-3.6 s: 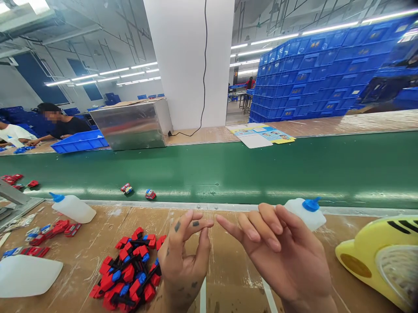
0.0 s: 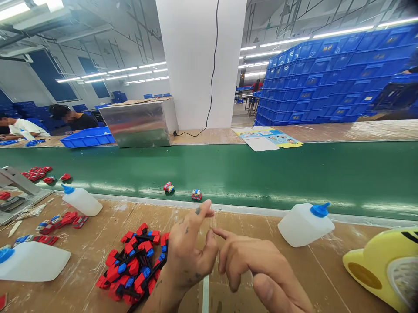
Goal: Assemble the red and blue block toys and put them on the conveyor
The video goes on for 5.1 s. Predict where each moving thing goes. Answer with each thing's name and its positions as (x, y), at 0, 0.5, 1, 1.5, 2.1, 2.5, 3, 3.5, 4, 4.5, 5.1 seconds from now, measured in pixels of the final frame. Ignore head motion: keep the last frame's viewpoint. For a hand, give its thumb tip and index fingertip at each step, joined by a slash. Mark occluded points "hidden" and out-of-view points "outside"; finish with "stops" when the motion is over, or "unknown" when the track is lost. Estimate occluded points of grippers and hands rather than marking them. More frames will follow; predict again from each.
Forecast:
red toy car body with blue and white top: (197, 195) (197, 195) (215, 221) outside outside outside outside outside outside (259, 291) (200, 192)
red and blue block with black stick: hidden hidden hidden (203, 281) outside outside hidden outside hidden (246, 280) (199, 185)
left hand: (207, 226)/(208, 200) (162, 214)/(160, 223) (177, 239)/(168, 235) (195, 246)/(200, 238) (194, 280)/(188, 272) (183, 272)/(181, 269) outside outside (229, 310)/(222, 281) (229, 276)/(227, 259) (206, 196)/(201, 184)
right hand: (260, 283)/(238, 297) (207, 198)/(206, 188) (209, 213)/(208, 202) (277, 279)/(259, 253) (263, 293)/(253, 260) (286, 299)/(259, 262) (277, 262)/(261, 257) (281, 266)/(264, 254) (271, 296)/(252, 264) (234, 289)/(239, 260) (232, 185)/(234, 186)

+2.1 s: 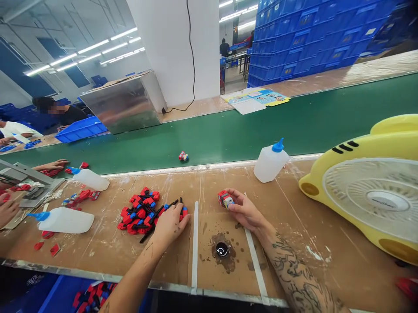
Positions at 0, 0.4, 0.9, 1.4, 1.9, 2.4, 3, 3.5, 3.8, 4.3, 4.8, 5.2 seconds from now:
red toy car body with blue and white top: (226, 199) (242, 203) (246, 193) (251, 190) (230, 195) (208, 193) (182, 152) (188, 156) (191, 159) (240, 145) stops
red toy car body with blue and white top: (184, 156) (184, 156) (184, 156) (184, 156) (184, 156) (184, 156) (184, 156) (216, 171) (227, 191) (235, 190) (233, 193) (232, 193)
red and blue block with black stick: (184, 210) (186, 208) (219, 236) (233, 252) (206, 203) (199, 192) (182, 148) (189, 148) (191, 152) (237, 142) stops
red and blue block with black stick: hidden hidden (166, 209) (166, 209) (166, 209) (166, 209) (166, 209) (166, 209) (166, 209) (166, 209) (181, 204) (184, 212)
left hand: (187, 214)/(183, 211) (179, 211)/(178, 211) (204, 247)/(212, 235) (217, 259)/(231, 265) (204, 218)/(201, 206) (206, 202)/(207, 195) (194, 160)/(189, 151) (196, 155)/(194, 155) (198, 156)/(194, 153) (164, 219)/(164, 213) (176, 210)/(181, 208) (178, 220)/(191, 216)
right hand: (228, 206)/(225, 192) (241, 204)/(228, 191) (240, 188)/(231, 189) (243, 189)/(233, 187) (231, 205)/(223, 193) (211, 210)/(215, 193) (215, 146)/(218, 147) (209, 173)/(209, 162) (221, 193)/(221, 179) (233, 185)/(229, 182) (242, 192)/(227, 189) (237, 191)/(229, 190)

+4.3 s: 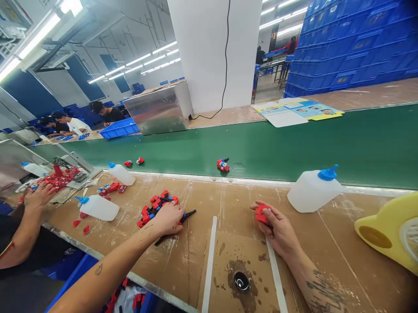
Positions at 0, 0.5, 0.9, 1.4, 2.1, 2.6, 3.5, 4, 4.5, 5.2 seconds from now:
red toy car body with blue and white top: (263, 214) (262, 220) (261, 218) (263, 215) (272, 218) (263, 221) (250, 210) (236, 166) (230, 164) (230, 164)
red toy car body with blue and white top: (140, 161) (140, 161) (140, 161) (140, 161) (140, 161) (140, 161) (140, 161) (140, 161) (140, 161) (164, 161)
red and blue block with black stick: (183, 217) (199, 216) (202, 225) (200, 225) (255, 293) (233, 241) (241, 201) (239, 157) (228, 161) (228, 161)
left hand: (180, 227)/(181, 221) (193, 221)/(198, 220) (194, 231)/(208, 231) (194, 231)/(197, 224) (242, 297)/(257, 304) (224, 248)/(226, 235) (253, 219)/(242, 200) (239, 162)/(235, 160) (210, 181)/(208, 169) (186, 213)/(187, 210)
right hand: (262, 209)/(257, 203) (274, 221)/(254, 213) (268, 218)/(256, 213) (259, 218)/(255, 207) (258, 217)/(253, 207) (252, 232)/(247, 208) (247, 223)/(247, 204) (248, 217)/(250, 204) (247, 217)/(250, 211) (173, 167)/(173, 160)

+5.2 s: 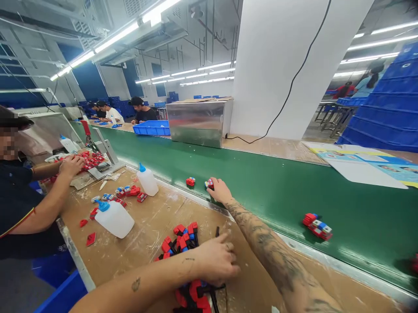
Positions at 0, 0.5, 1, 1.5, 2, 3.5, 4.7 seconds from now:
red toy car body with blue and white top: (210, 184) (247, 226) outside outside outside (274, 218) (322, 225)
red toy car body with blue and white top: (191, 183) (191, 183) (191, 183) (191, 183) (191, 183) (191, 183) (282, 253)
red and blue block with black stick: hidden (227, 239) outside outside outside (272, 206) (318, 217)
left hand: (227, 274)/(228, 271) (226, 265)/(231, 258) outside unknown
right hand: (209, 191)/(210, 182) (243, 236)/(240, 213) outside outside outside outside (272, 245)/(269, 225)

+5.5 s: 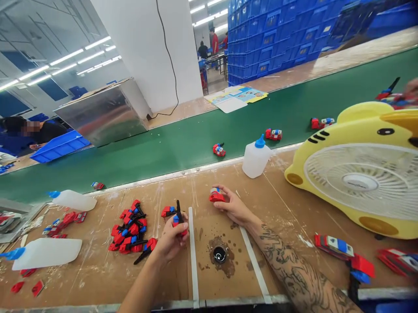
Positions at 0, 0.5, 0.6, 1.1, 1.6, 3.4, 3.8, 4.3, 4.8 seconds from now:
red toy car body with blue and white top: (217, 195) (215, 195) (213, 195) (212, 194) (211, 203) (216, 151) stops
red toy car body with blue and white top: (98, 185) (98, 185) (98, 185) (98, 185) (98, 185) (98, 185) (146, 176) (184, 185) (220, 192)
red and blue block with black stick: (179, 222) (188, 232) (204, 257) (212, 271) (191, 207) (216, 148) stops
red and blue block with black stick: (169, 211) (169, 211) (169, 211) (169, 211) (169, 211) (182, 218) (177, 215) (170, 212) (203, 254)
left hand: (188, 223)/(186, 218) (198, 241)/(201, 224) (204, 255)/(219, 250) (220, 265)/(237, 270) (198, 209)/(193, 197) (176, 224)/(178, 221) (185, 219)/(187, 213) (169, 207)/(179, 206) (196, 261)/(213, 262)
right hand: (215, 203)/(213, 188) (220, 193)/(217, 187) (221, 192)/(216, 187) (222, 193)/(217, 185) (217, 207)/(211, 188) (182, 189)/(185, 186) (125, 185)/(125, 180) (153, 199)/(160, 191) (218, 196)/(215, 187)

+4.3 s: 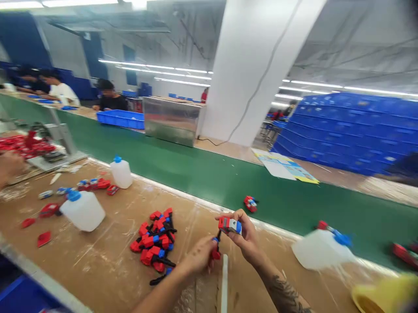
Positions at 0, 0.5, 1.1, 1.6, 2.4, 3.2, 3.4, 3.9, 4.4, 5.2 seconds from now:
red toy car body with blue and white top: (230, 225) (300, 272) (311, 277) (314, 281) (299, 269) (243, 201) (252, 201) stops
red and blue block with black stick: (215, 248) outside outside (268, 268) (282, 254) (245, 195) (251, 197) stops
red and blue toy car with black stick: outside outside outside outside outside outside outside outside (254, 260) (240, 240)
left hand: (220, 243)/(223, 247) outside outside (269, 274)/(253, 251) (288, 274)/(267, 246) (246, 200)/(240, 189) (253, 215)/(245, 197) (251, 260)/(251, 259) (254, 260)/(251, 243) (244, 243)/(245, 241)
right hand: (231, 231)/(235, 226) (289, 271)/(278, 255) (295, 274)/(285, 256) (305, 280)/(286, 261) (278, 276)/(290, 258) (275, 266)/(278, 257) (275, 264)/(281, 257) outside (257, 265)/(243, 246) (247, 240)/(239, 238)

